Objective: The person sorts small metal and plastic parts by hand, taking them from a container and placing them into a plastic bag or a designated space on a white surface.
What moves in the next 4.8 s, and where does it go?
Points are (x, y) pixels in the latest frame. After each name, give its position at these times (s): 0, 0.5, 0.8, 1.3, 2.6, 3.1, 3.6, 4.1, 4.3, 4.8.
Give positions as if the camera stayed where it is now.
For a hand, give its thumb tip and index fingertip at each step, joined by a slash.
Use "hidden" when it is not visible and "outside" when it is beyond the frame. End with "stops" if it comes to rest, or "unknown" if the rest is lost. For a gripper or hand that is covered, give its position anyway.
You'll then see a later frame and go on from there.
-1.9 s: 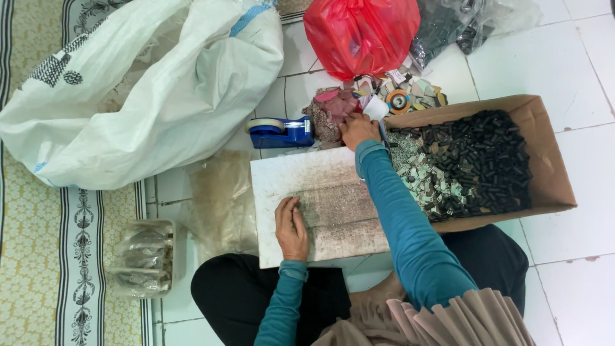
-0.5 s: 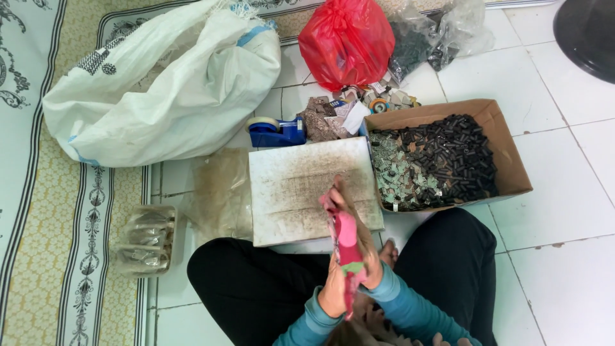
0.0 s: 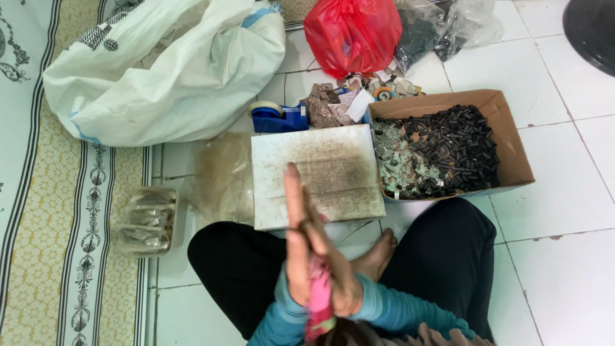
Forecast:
red and pink cloth rag: (319, 293) (347, 259) (357, 222) (312, 217) (311, 223) (305, 200) (328, 198) (349, 181) (316, 142) (330, 103)
left hand: (279, 234)/(278, 176) (316, 226)/(314, 183) (355, 232)/(337, 194) (271, 203)/(288, 172) (316, 213)/(320, 190) (302, 206)/(309, 198) (324, 191)/(332, 199) (344, 169)/(347, 168) (312, 135)/(305, 129) (341, 96)/(324, 93)
right hand: (337, 268)/(299, 215) (312, 261)/(309, 253) (309, 223)/(310, 207) (312, 245)/(302, 221) (315, 209)/(302, 191) (313, 218)/(303, 198) (332, 200)/(327, 204) (360, 189)/(363, 189) (388, 182)/(394, 177) (470, 168)/(472, 161)

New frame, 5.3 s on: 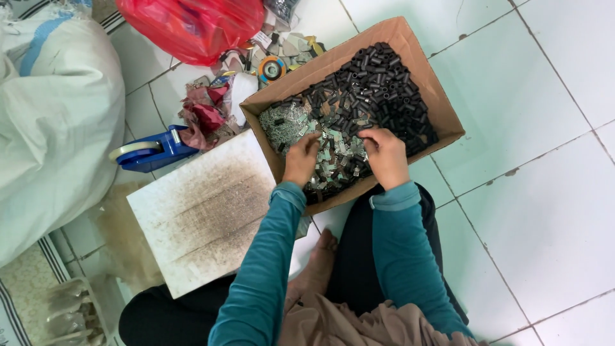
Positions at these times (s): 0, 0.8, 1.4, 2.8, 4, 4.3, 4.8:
bunch of small metal plates: hidden hidden (337, 157) (335, 157) (322, 142) (324, 141) (317, 147)
left hand: (316, 144)/(321, 133) (329, 162)/(333, 152) (328, 168)/(328, 146) (319, 140)/(338, 144) (307, 141)/(324, 129) (307, 142)/(319, 129) (301, 140)/(315, 131)
right hand: (367, 138)/(361, 131) (342, 158)/(344, 142) (338, 175)/(339, 150) (330, 153)/(320, 147) (326, 150)/(325, 142) (331, 146)/(325, 136) (320, 150)/(314, 139)

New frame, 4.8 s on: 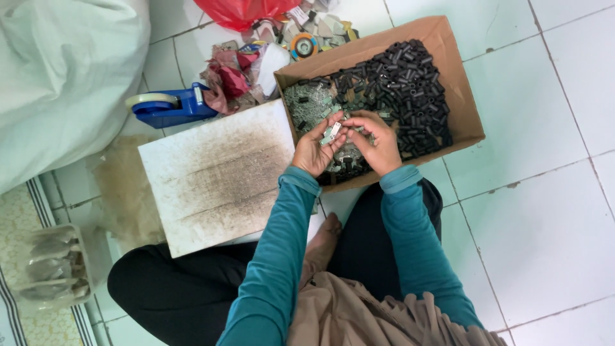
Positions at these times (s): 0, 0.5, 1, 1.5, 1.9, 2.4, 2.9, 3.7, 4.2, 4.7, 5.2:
bunch of small metal plates: (332, 133) (235, 162) (195, 173) stops
bunch of small metal plates: hidden hidden hidden hidden hidden hidden (338, 146) (337, 131) (337, 130) (336, 130) (327, 134)
left hand: (324, 121)/(340, 114) (206, 163)/(226, 145) (161, 170)/(179, 149) (338, 129)/(346, 123) (337, 137)/(340, 135) (340, 137)/(342, 138) (321, 125)/(331, 122) (330, 118)/(343, 112) (328, 116)/(341, 110) (328, 114)/(342, 109) (320, 120)/(330, 109)
right hand: (347, 132)/(343, 119) (242, 172)/(231, 148) (222, 162)/(206, 149) (355, 133)/(351, 124) (354, 155)/(349, 136) (355, 155)/(350, 146) (343, 145)/(344, 140) (351, 124)/(347, 117) (350, 122)/(344, 113) (360, 116)/(352, 106) (335, 129)/(330, 113)

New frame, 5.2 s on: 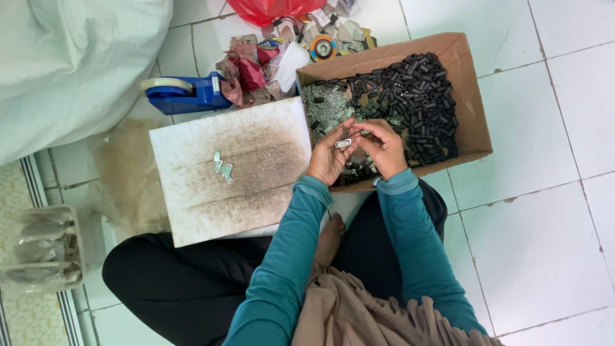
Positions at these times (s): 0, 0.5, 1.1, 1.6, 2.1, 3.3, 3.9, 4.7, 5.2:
bunch of small metal plates: (343, 142) (245, 156) (239, 155) stops
left hand: (340, 129)/(349, 119) (229, 153)/(235, 135) (261, 132)/(269, 113) (340, 144)/(341, 138) (338, 151)/(335, 141) (336, 132)/(343, 123) (334, 121)/(348, 122) (318, 112)/(339, 109) (316, 113)/(340, 110)
right hand: (356, 138)/(353, 123) (251, 154)/(242, 143) (318, 130)/(308, 122) (353, 152)/(349, 143) (343, 165)/(341, 157) (345, 152)/(348, 152) (350, 131)/(347, 123) (336, 169)/(335, 165) (356, 139)/(355, 134)

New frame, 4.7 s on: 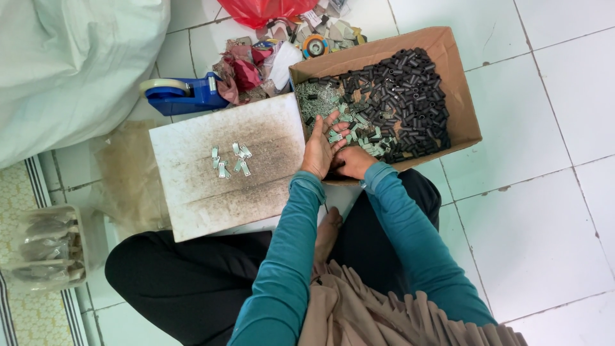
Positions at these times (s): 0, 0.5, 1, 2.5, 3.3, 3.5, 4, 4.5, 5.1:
bunch of small metal plates: (335, 136) (338, 138) (346, 141) (343, 137) (234, 193) (229, 192) (227, 187) stops
left hand: (316, 116)/(337, 112) (315, 116)/(338, 113) (323, 118)/(348, 118) (319, 117)/(341, 113) (191, 202)/(199, 177) (186, 203)/(191, 179) (248, 163)/(264, 145) (347, 163)/(344, 156) (341, 162)/(340, 159)
right hand: (336, 170)/(335, 167) (354, 141)/(354, 137) (354, 134)/(352, 127) (357, 130)/(357, 125) (232, 190)/(225, 182) (234, 189)/(226, 181) (325, 140)/(319, 133) (359, 160)/(353, 150) (363, 164)/(355, 162)

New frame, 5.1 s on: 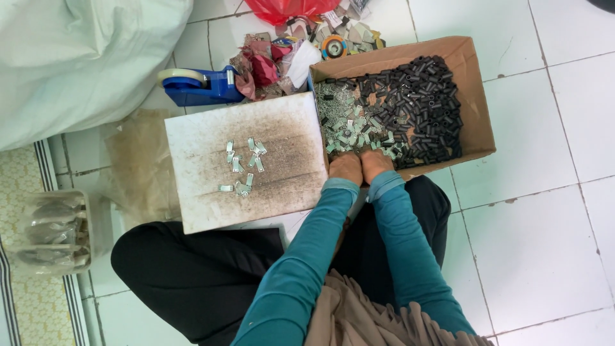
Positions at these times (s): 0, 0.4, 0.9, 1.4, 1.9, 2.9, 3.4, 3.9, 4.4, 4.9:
left hand: (352, 167)/(350, 164) (351, 165)/(352, 168) (350, 164)/(349, 163) (350, 165)/(349, 161) (351, 164)/(350, 158) (351, 165)/(351, 162) (350, 164)/(350, 160) (350, 162)/(351, 160) (353, 142)/(356, 130) (353, 137)/(357, 120)
right hand: (372, 170)/(364, 167) (365, 168)/(363, 170) (363, 165)/(362, 168) (361, 165)/(361, 169) (364, 164)/(362, 167) (367, 166)/(360, 161) (367, 165)/(361, 165) (366, 165)/(363, 165) (363, 141)/(358, 134) (359, 142)/(363, 120)

